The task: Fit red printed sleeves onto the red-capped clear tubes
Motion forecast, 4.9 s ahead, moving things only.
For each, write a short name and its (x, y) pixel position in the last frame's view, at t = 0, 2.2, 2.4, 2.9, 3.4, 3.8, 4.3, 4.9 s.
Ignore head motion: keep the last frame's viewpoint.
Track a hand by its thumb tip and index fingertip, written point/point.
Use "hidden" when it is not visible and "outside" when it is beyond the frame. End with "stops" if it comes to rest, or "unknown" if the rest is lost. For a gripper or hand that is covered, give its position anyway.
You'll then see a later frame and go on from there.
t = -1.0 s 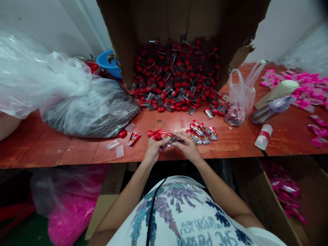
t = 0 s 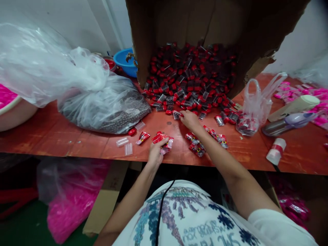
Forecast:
stack of red printed sleeves: (163, 142) (172, 137) (173, 135) (174, 138) (173, 137) (175, 136) (173, 138) (176, 142)
red-capped clear tube: (177, 115) hidden (189, 143) (189, 143) (191, 145) (190, 144) (189, 146) (187, 145)
left hand: (168, 138)/(165, 137) (183, 139)/(178, 134) (186, 141)/(182, 137) (186, 141)/(181, 136) (187, 144)/(180, 133) (189, 143)/(184, 140) (186, 145)/(178, 132) (188, 147)/(181, 136)

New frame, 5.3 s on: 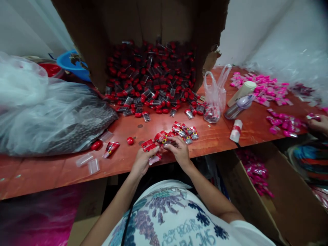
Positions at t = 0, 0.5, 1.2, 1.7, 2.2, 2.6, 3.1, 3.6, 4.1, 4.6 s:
stack of red printed sleeves: (152, 150) (165, 137) hidden hidden (196, 162) (203, 168) (195, 180) (153, 161) (131, 158) (141, 149)
bunch of sleeved red tubes: (182, 133) (175, 136) (220, 159) (201, 165) (199, 166) (199, 166) (199, 166) hidden hidden hidden
sleeved red-capped tube: hidden hidden (224, 141) (224, 141) (224, 141) (224, 141) (228, 151) hidden hidden hidden
red-capped clear tube: hidden hidden hidden hidden hidden hidden hidden hidden (154, 111) (161, 129)
left hand: (159, 148)/(157, 143) (177, 149)/(168, 132) (219, 159)/(232, 152) (207, 166)/(211, 163) (199, 165)/(199, 160) (208, 172)/(207, 168) (201, 179)/(200, 177) (159, 157)/(157, 153) (135, 154)/(132, 152) (147, 146)/(144, 146)
right hand: (166, 146)/(166, 139) (180, 140)/(179, 124) (224, 162)/(229, 153) (209, 176)/(210, 175) (203, 184)/(202, 181) (205, 183)/(204, 184) (227, 156)/(229, 149) (175, 141)/(175, 134) (152, 115)/(151, 107) (161, 137)/(162, 127)

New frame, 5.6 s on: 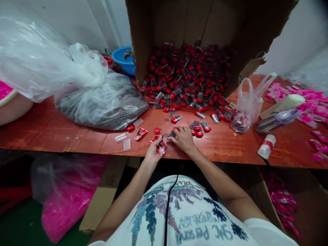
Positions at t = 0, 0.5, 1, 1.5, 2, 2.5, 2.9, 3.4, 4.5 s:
stack of red printed sleeves: (159, 143) (158, 144) (161, 143) (164, 143) (162, 139) (165, 137) (167, 137) (164, 139) (169, 133)
red-capped clear tube: (174, 133) (174, 135) (179, 139) (177, 142) (178, 143) (177, 142) (179, 141) (179, 133) (182, 136)
left hand: (162, 137)/(161, 136) (160, 137)/(160, 136) (161, 136)/(160, 134) (168, 135)/(166, 135) (172, 137)/(168, 136) (176, 142)/(173, 139) (178, 144)/(175, 140) (169, 134)/(168, 136) (182, 137)/(177, 135)
right hand: (171, 137)/(174, 131) (175, 140)/(171, 134) (178, 142)/(178, 133) (176, 145)/(175, 136) (177, 147)/(176, 139) (178, 146)/(178, 143) (179, 146)/(180, 141) (184, 140)/(184, 138) (183, 139)/(183, 136)

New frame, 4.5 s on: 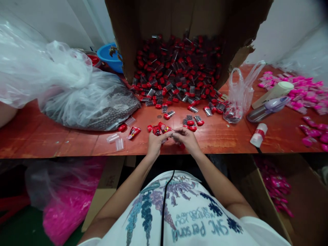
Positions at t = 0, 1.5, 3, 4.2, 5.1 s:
stack of red printed sleeves: (159, 130) (162, 140) (157, 136) (159, 133) (164, 136)
red-capped clear tube: (170, 132) (208, 134) stops
red-capped clear tube: (180, 143) (180, 142) (172, 135) (170, 138) (173, 137)
left hand: (172, 132)/(168, 131) (167, 137)/(167, 135) (161, 129)/(159, 129) (171, 139)/(165, 130) (173, 140)/(171, 137)
right hand: (173, 134)/(174, 132) (205, 137)/(211, 131) (174, 139)/(171, 133) (175, 140)/(172, 139) (173, 142)/(172, 133)

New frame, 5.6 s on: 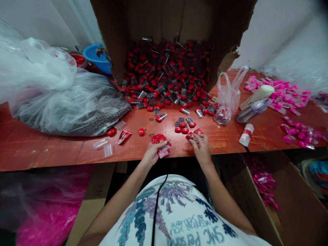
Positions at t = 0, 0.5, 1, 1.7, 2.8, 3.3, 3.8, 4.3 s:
stack of red printed sleeves: (161, 144) (155, 142) (152, 141) (151, 139) (153, 138) (154, 138) (155, 140) (152, 144)
red-capped clear tube: (182, 123) (182, 122) (171, 132) (164, 143) (165, 143) (166, 142) (166, 143) (167, 145)
left hand: (168, 142)/(166, 139) (161, 138)/(157, 136) (155, 134)/(153, 133) (156, 134)/(152, 133) (164, 142)/(163, 140) (165, 142)/(162, 140) (165, 143)/(164, 142) (159, 139)/(157, 141)
right hand: (191, 141)/(191, 135) (180, 129)/(172, 125) (171, 138)/(170, 129) (165, 148)/(159, 140) (168, 145)/(168, 143) (168, 146)/(168, 143) (169, 145)/(167, 140) (166, 150)/(167, 145)

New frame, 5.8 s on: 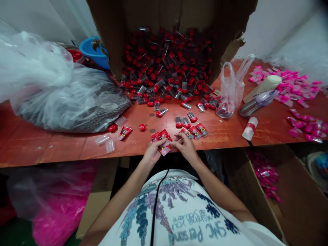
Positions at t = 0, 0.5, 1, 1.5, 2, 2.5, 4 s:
stack of red printed sleeves: (161, 141) (155, 139) (151, 138) stops
red-capped clear tube: (179, 123) (179, 123) (167, 131) (169, 130) (166, 133) (166, 134) (168, 136)
left hand: (167, 140)/(165, 137) (159, 136)/(157, 133) (152, 131)/(151, 130) stops
right hand: (174, 141)/(175, 136) (179, 123)/(174, 121) (167, 135)/(168, 130) (169, 134)/(169, 130) (166, 136)/(166, 132) (166, 138)/(166, 133) (165, 140)/(164, 135)

